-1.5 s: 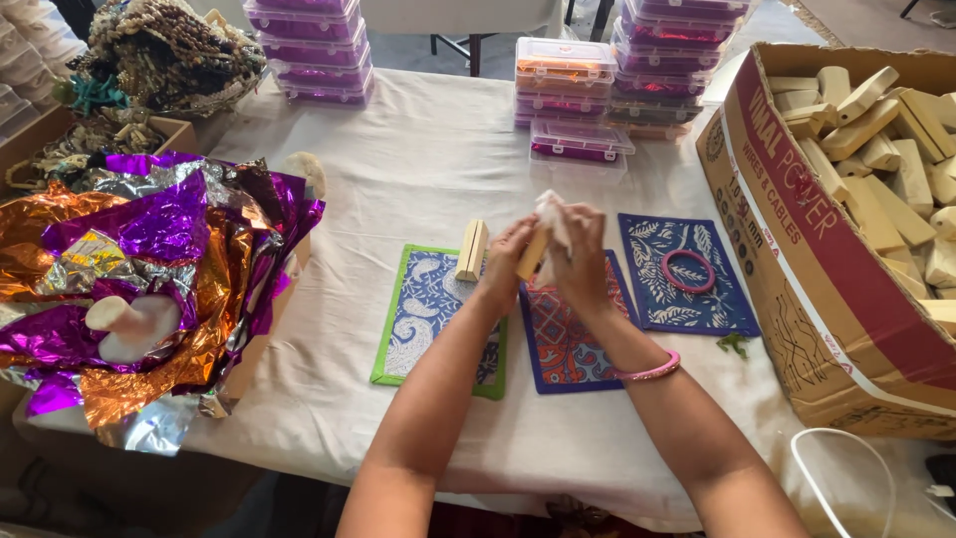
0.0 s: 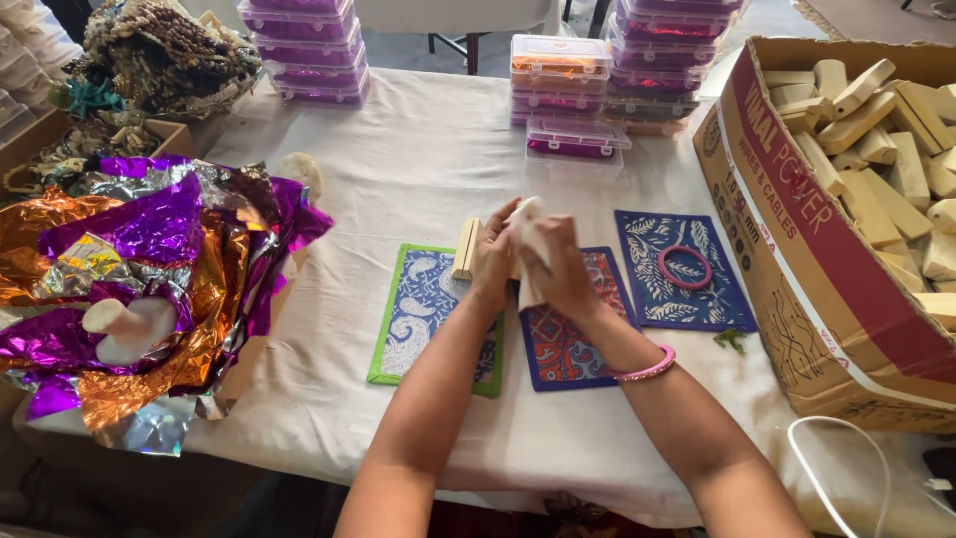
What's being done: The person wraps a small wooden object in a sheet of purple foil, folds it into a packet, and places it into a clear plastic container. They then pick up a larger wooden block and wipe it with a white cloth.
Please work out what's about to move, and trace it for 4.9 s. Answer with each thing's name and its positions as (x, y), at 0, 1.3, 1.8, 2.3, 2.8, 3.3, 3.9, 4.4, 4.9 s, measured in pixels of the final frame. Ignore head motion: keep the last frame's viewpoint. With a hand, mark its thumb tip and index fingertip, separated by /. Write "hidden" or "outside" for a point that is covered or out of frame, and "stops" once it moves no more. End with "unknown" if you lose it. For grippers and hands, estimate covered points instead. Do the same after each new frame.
white wiping cloth: (527, 247) (551, 222) (536, 197) (515, 210) (563, 234) (526, 200) (486, 227) (548, 241) (515, 261)
pale slotted wooden block: (468, 248) hidden (519, 264) (517, 242) (514, 222) (514, 216) stops
left hand: (516, 228)/(520, 199) (475, 233)/(471, 214) (527, 224)/(543, 221) (516, 217)/(539, 210) (522, 222)/(506, 206) (505, 221)/(517, 201) (482, 219)/(522, 213) (548, 260)/(533, 221) (498, 209)/(503, 198)
right hand: (527, 243)/(538, 220) (548, 235)/(569, 193) (532, 247)/(532, 205) (512, 255)/(502, 217) (590, 211)/(579, 214) (543, 236)/(547, 197) (490, 286)/(483, 239) (556, 220)/(553, 218) (517, 261)/(522, 242)

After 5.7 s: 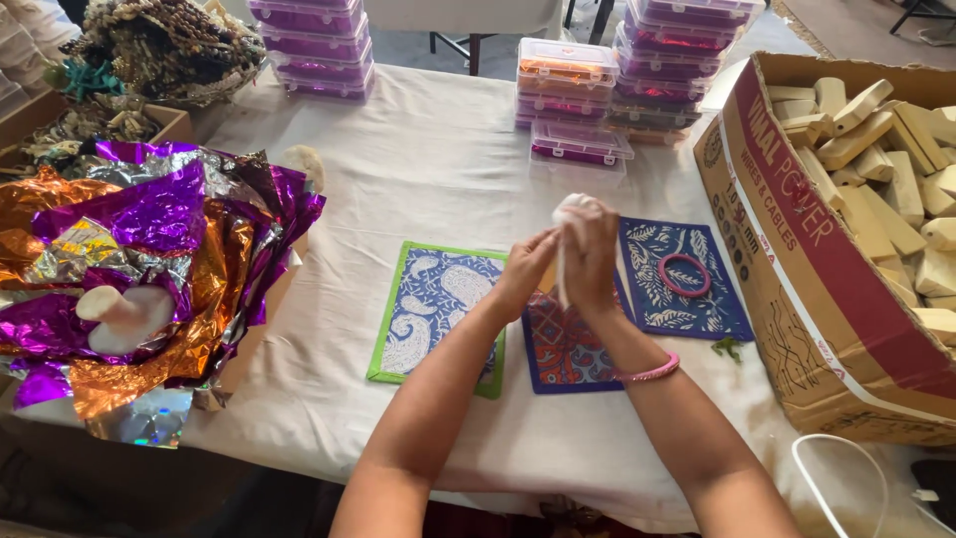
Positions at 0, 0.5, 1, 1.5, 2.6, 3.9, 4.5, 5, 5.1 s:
white wiping cloth: (572, 227) (534, 243) (535, 265) (553, 218) (548, 235) (611, 206) (620, 197) (536, 214) (531, 203)
pale slotted wooden block: (550, 273) (536, 246) (522, 217) hidden hidden (588, 247) (575, 251) (502, 207) (501, 210)
left hand: (554, 235)/(568, 227) (504, 217)/(526, 204) (511, 216)/(511, 193) (538, 269)/(530, 235) (543, 272)/(526, 246) (584, 259)/(581, 247) (566, 281)/(562, 237) (503, 210)/(515, 205) (513, 218)/(539, 213)
right hand: (560, 230)/(562, 210) (515, 252)/(522, 211) (530, 240)/(544, 221) (544, 248)/(544, 223) (534, 247)/(545, 220) (639, 217)/(635, 192) (618, 206)/(619, 205) (541, 244)/(536, 222) (505, 273)/(506, 228)

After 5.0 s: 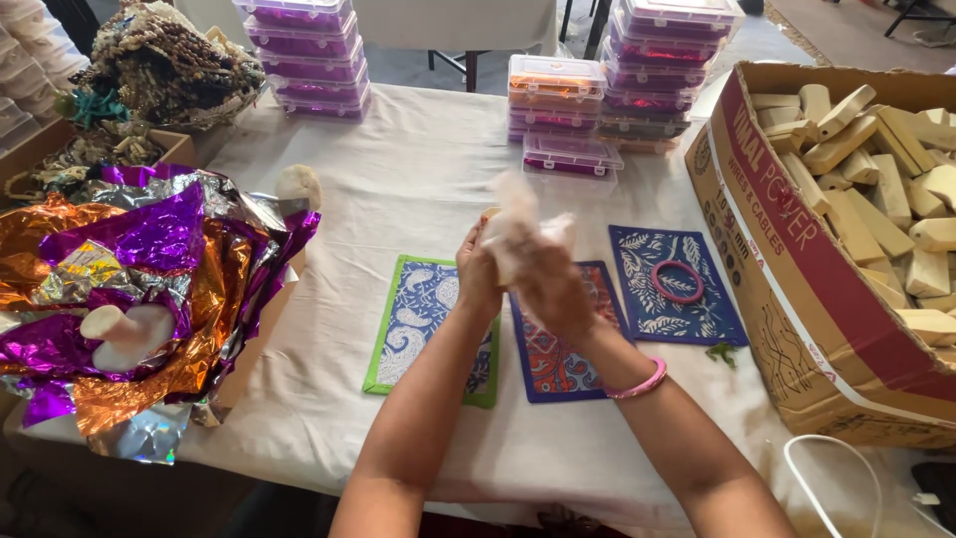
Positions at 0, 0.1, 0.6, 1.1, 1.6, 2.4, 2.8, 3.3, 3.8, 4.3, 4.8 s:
white wiping cloth: (521, 227) (516, 217) (511, 282) (544, 231) (530, 236) (550, 270) (577, 223) (535, 223) (541, 281) (542, 244) (543, 281)
pale slotted wooden block: (490, 221) (489, 224) (484, 236) hidden hidden (516, 257) (537, 295) (535, 273) (534, 249) (528, 279) (523, 306)
left hand: (490, 224)/(503, 219) (501, 232)/(527, 226) (474, 227)/(468, 206) (525, 245)/(550, 237) (512, 250)/(531, 230) (530, 253)/(502, 228) (540, 251)/(561, 244) (511, 240)/(541, 238) (532, 255)/(529, 220) (523, 256)/(541, 245) (537, 271)/(542, 264)
right hand: (527, 256)/(521, 235) (493, 286)/(492, 242) (505, 268)/(519, 243) (533, 250)/(531, 227) (501, 272)/(501, 241) (545, 248)/(546, 244) (543, 250)/(545, 217) (504, 277)/(505, 249) (550, 247)/(531, 242) (515, 289)/(524, 250) (546, 257)/(543, 251)

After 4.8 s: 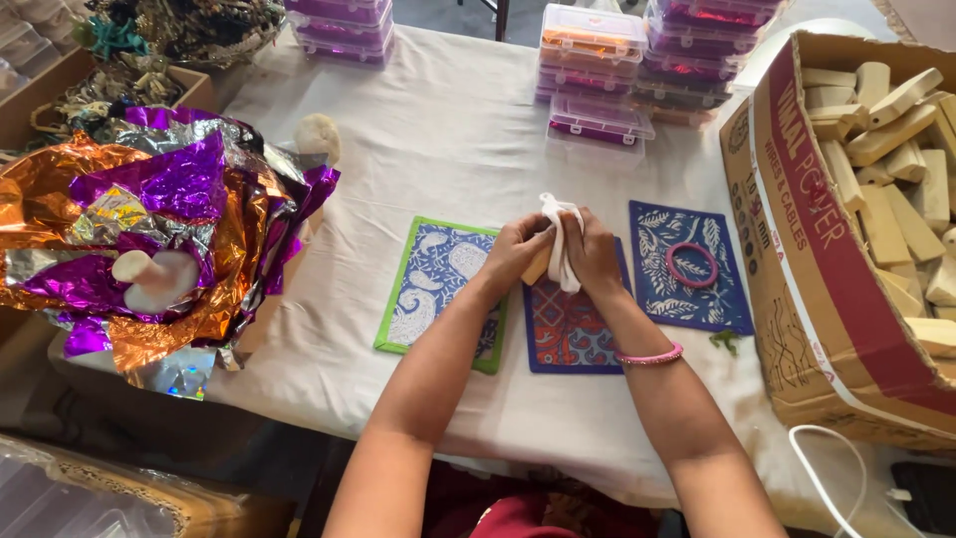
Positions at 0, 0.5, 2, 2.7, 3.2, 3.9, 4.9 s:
white wiping cloth: (560, 239) (572, 233) (576, 198) (563, 209) (594, 226) (600, 184) (582, 235)
pale slotted wooden block: (538, 263) (543, 262) (546, 248) (529, 238) (554, 242) (540, 204) (565, 242)
left hand: (555, 228)/(561, 220) (549, 230)/(561, 216) (549, 230)/(559, 212) (535, 254)/(524, 180) (543, 266)/(545, 224) (541, 207)/(539, 200) (563, 235)/(571, 222)
right hand: (567, 213)/(564, 207) (574, 211)/(582, 211) (588, 198)/(577, 206) (540, 241)/(534, 212) (589, 206)/(594, 209) (589, 214)/(598, 185) (604, 199)/(587, 210)

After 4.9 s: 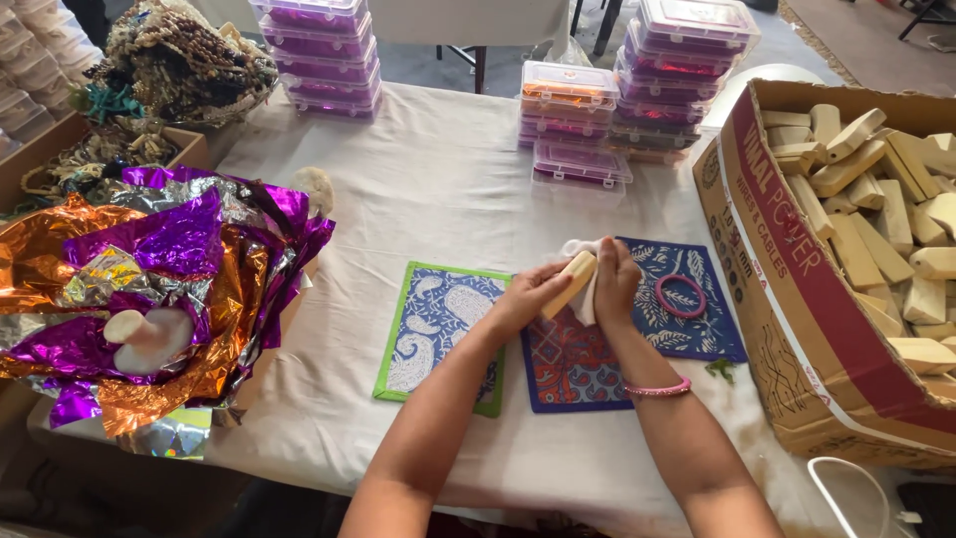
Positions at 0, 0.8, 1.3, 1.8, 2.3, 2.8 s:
white wiping cloth: (584, 276) (575, 228) (551, 243) (547, 248) (570, 290) (540, 262)
pale slotted wooden block: (569, 284) (536, 293) (525, 296) (522, 288) (557, 279) (511, 233)
left hand: (568, 278)/(574, 265) (537, 252)/(559, 260) (530, 256)/(548, 245) (523, 250)/(545, 238) (572, 287)/(564, 259) (494, 232)/(527, 226)
right hand: (604, 241)/(587, 252) (541, 279)/(555, 234) (519, 292)/(521, 249) (525, 307)/(531, 258) (578, 244)/(568, 248) (521, 285)/(531, 250)

